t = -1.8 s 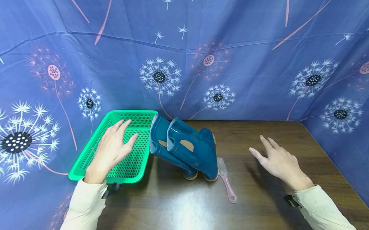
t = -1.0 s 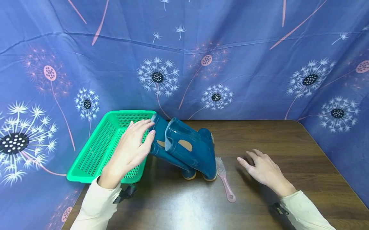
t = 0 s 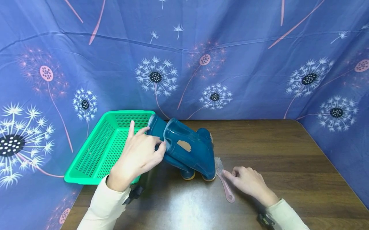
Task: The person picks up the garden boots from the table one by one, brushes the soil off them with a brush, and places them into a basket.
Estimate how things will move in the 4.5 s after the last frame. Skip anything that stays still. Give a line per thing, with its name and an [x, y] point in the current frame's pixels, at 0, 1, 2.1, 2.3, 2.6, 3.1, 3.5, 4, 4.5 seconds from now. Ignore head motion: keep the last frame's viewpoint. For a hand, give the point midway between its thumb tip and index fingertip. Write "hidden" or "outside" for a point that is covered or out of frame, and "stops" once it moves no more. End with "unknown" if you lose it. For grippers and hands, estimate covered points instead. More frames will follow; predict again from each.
teal rubber garden boot: [193, 149] [197, 150] [210, 144] [217, 140] [228, 140] [257, 149] [243, 157] [240, 159] [237, 156]
pink scrub brush: [224, 179] [223, 179] [240, 178] [247, 175] [264, 171] [293, 161] [284, 158] [269, 156] [242, 160]
left hand: [165, 149] [188, 141] [224, 135] [233, 132] [245, 128] [250, 126] [225, 146] [216, 151] [215, 153]
right hand: [233, 179] [230, 187] [246, 189] [253, 187] [268, 180] [292, 167] [287, 164] [276, 165] [251, 166]

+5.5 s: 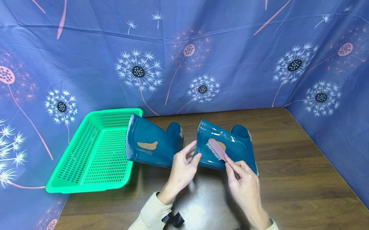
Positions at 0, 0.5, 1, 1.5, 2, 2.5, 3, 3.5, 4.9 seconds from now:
pink scrub brush: [223, 156] [222, 154] [228, 154] [225, 155] [224, 155] [224, 155] [227, 154] stops

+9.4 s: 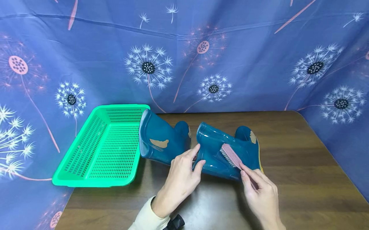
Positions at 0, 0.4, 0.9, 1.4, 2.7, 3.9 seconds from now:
pink scrub brush: [238, 163] [258, 164] [248, 163] [247, 164] [244, 164] [260, 159]
right hand: [247, 170] [267, 171] [256, 170] [256, 170] [253, 173] [266, 168]

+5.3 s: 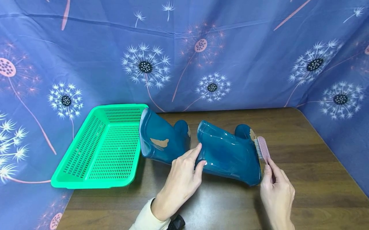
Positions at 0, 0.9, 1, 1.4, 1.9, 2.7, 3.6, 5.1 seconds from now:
teal rubber garden boot: [230, 153] [216, 156] [214, 156] [214, 155] [210, 152] [207, 150] stops
pink scrub brush: [266, 158] [261, 161] [260, 159] [260, 146] [254, 155] [252, 160] [256, 157] [252, 159]
left hand: [208, 154] [190, 150] [188, 149] [187, 150] [183, 139] [179, 133] [178, 135] [178, 137]
right hand: [274, 164] [269, 168] [268, 165] [269, 154] [265, 162] [262, 164] stops

